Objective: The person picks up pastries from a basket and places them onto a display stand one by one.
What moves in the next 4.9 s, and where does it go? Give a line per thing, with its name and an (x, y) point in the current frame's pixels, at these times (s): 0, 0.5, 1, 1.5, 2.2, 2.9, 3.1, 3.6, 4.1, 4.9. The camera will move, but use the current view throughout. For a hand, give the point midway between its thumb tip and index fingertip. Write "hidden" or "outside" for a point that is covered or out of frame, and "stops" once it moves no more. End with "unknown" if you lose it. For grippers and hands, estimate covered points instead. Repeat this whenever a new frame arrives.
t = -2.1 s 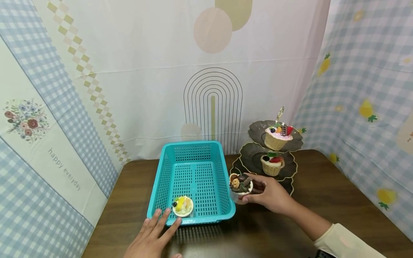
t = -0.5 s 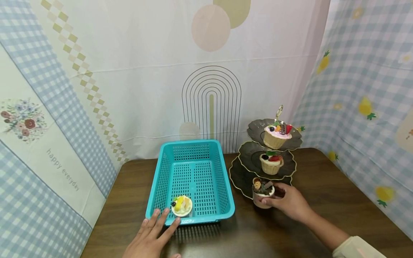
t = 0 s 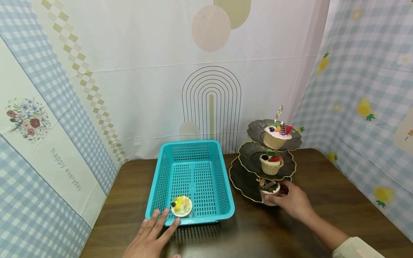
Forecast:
right hand: (271, 189) (276, 189) (276, 188) (276, 187) (274, 187) (276, 184) (276, 184) (267, 186) (251, 192) (220, 188)

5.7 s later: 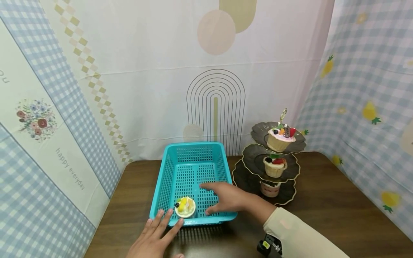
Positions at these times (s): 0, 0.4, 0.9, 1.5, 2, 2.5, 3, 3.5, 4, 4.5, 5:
cream dessert cup with yellow fruit: (185, 208) (185, 208) (185, 208) (186, 208) (185, 208) (186, 203) (189, 192) (204, 182) (219, 179) (232, 180) (244, 183)
right hand: (202, 199) (197, 203) (195, 205) (191, 206) (189, 209) (189, 204) (192, 191) (207, 180) (222, 177) (236, 178) (246, 182)

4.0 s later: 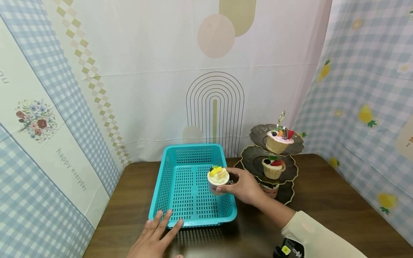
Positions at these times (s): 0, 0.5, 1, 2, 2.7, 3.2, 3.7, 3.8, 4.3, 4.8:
cream dessert cup with yellow fruit: (218, 180) (231, 182) (242, 185) (255, 191) stops
right hand: (221, 178) (234, 180) (245, 184) (257, 190) (257, 189) (258, 190) (259, 191) (259, 191) (260, 192) (259, 197)

